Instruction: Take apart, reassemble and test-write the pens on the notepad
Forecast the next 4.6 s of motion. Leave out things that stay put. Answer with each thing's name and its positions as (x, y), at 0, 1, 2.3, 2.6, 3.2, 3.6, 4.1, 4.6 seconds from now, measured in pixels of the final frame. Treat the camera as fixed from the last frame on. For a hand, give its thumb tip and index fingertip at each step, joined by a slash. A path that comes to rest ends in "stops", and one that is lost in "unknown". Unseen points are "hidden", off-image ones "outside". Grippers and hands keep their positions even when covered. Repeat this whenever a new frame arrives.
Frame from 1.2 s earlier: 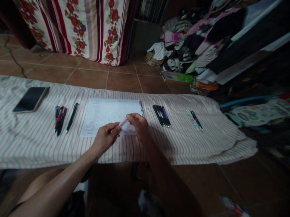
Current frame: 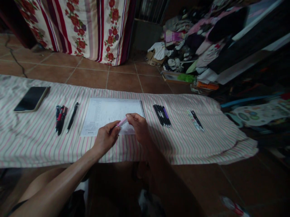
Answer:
left hand: (120, 128)/(121, 122) (120, 127)/(119, 119) (119, 127)/(120, 128) (120, 127)/(120, 127) (124, 127)/(122, 127) (123, 128)/(120, 129) (124, 129)/(121, 127) (123, 128)/(119, 126)
right hand: (127, 115)/(126, 117) (126, 116)/(123, 113) (126, 116)/(123, 115) (127, 115)/(122, 113) (124, 117)/(122, 112) (121, 118)/(122, 111) (120, 119)/(122, 112) (119, 120)/(122, 111)

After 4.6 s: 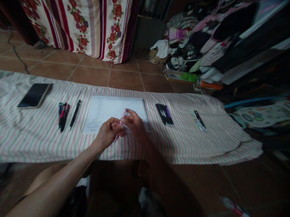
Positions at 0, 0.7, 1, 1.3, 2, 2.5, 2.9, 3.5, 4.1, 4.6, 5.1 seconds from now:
pink pen: (121, 123) (112, 119) (112, 118) (111, 116) (112, 117) (112, 116) (112, 118) stops
left hand: (125, 126)/(121, 124) (111, 117)/(114, 115) (111, 117)/(114, 115) (111, 116)/(114, 115) (114, 116)/(115, 115) (113, 114)/(115, 111) (113, 114)/(115, 110) (111, 112)/(114, 110) (111, 115)/(112, 113) (111, 113)/(112, 112) (109, 115)/(112, 112)
right hand: (121, 118)/(124, 109) (113, 136)/(114, 110) (112, 135)/(115, 112) (112, 131)/(113, 114) (114, 136)/(115, 112) (114, 133)/(113, 113) (113, 135)/(112, 114) (113, 134)/(111, 115) (111, 136)/(110, 116) (111, 134)/(109, 116) (111, 137)/(109, 118)

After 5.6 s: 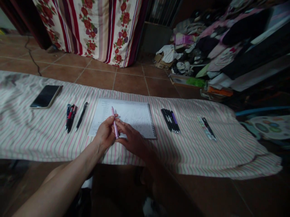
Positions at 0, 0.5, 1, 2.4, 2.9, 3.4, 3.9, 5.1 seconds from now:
pink pen: (115, 123) (115, 123) (114, 124) (131, 129) (153, 121) (145, 123) (143, 125) (135, 119)
left hand: (114, 118)/(117, 115) (114, 119)/(117, 116) (115, 119)/(116, 118) (128, 126)/(128, 124) (132, 143)/(136, 139) (129, 155)/(135, 148) (127, 154)/(131, 148) (127, 142)/(126, 133)
right hand: (116, 140)/(115, 122) (116, 140)/(114, 124) (115, 139)/(113, 125) (124, 127)/(124, 118) (146, 116)/(145, 114) (138, 124)/(137, 125) (132, 127)/(132, 126) (125, 120)/(125, 121)

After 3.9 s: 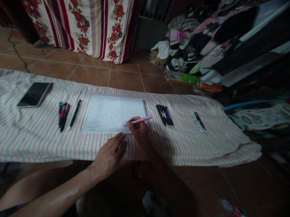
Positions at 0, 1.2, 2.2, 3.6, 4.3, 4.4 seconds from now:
pink pen: (138, 121) (130, 115) (128, 116) stops
left hand: (123, 150)/(127, 143) (123, 138)/(122, 129) stops
right hand: (127, 123)/(128, 122) (120, 116)/(120, 118) (119, 117)/(118, 119) stops

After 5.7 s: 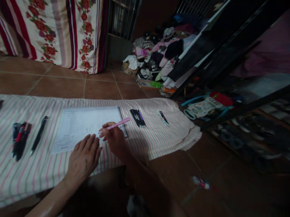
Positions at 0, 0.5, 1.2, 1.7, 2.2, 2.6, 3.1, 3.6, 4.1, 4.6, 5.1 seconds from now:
pink pen: (114, 126) (146, 128) (174, 116) (167, 118) (167, 118) (162, 117) stops
red and black pen: (19, 139) (19, 139) (19, 139) (19, 139) (19, 139) (19, 139) (19, 139) (19, 139) (17, 129) stops
left hand: (101, 148)/(99, 138) (101, 149)/(100, 140) (100, 149)/(100, 139) (101, 149)/(101, 139) (100, 149)/(100, 139) (100, 148)/(99, 139) (93, 141)/(94, 136) (24, 135)/(28, 133) (23, 137)/(27, 134) (24, 138)/(31, 134) (23, 138)/(27, 133)
right hand: (103, 128)/(102, 127) (135, 132)/(134, 125) (172, 122)/(173, 121) (168, 120)/(167, 121) (170, 121)/(168, 121) (166, 116)/(165, 114) (106, 123)/(104, 119) (86, 139)/(80, 135) (89, 134)/(83, 132) (87, 131)/(81, 129) (86, 131)/(80, 129)

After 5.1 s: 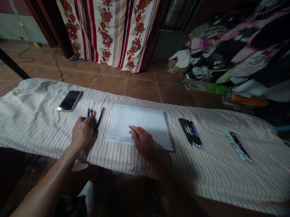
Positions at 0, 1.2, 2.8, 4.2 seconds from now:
red and black pen: (91, 116) (114, 116) (113, 116) (104, 121)
left hand: (91, 122)/(92, 118) (113, 119)/(115, 112) (115, 121)/(113, 114) (100, 117)/(99, 111)
right hand: (133, 131)/(128, 128) (137, 127)/(132, 123) (153, 129)/(139, 123) (146, 126)/(140, 126)

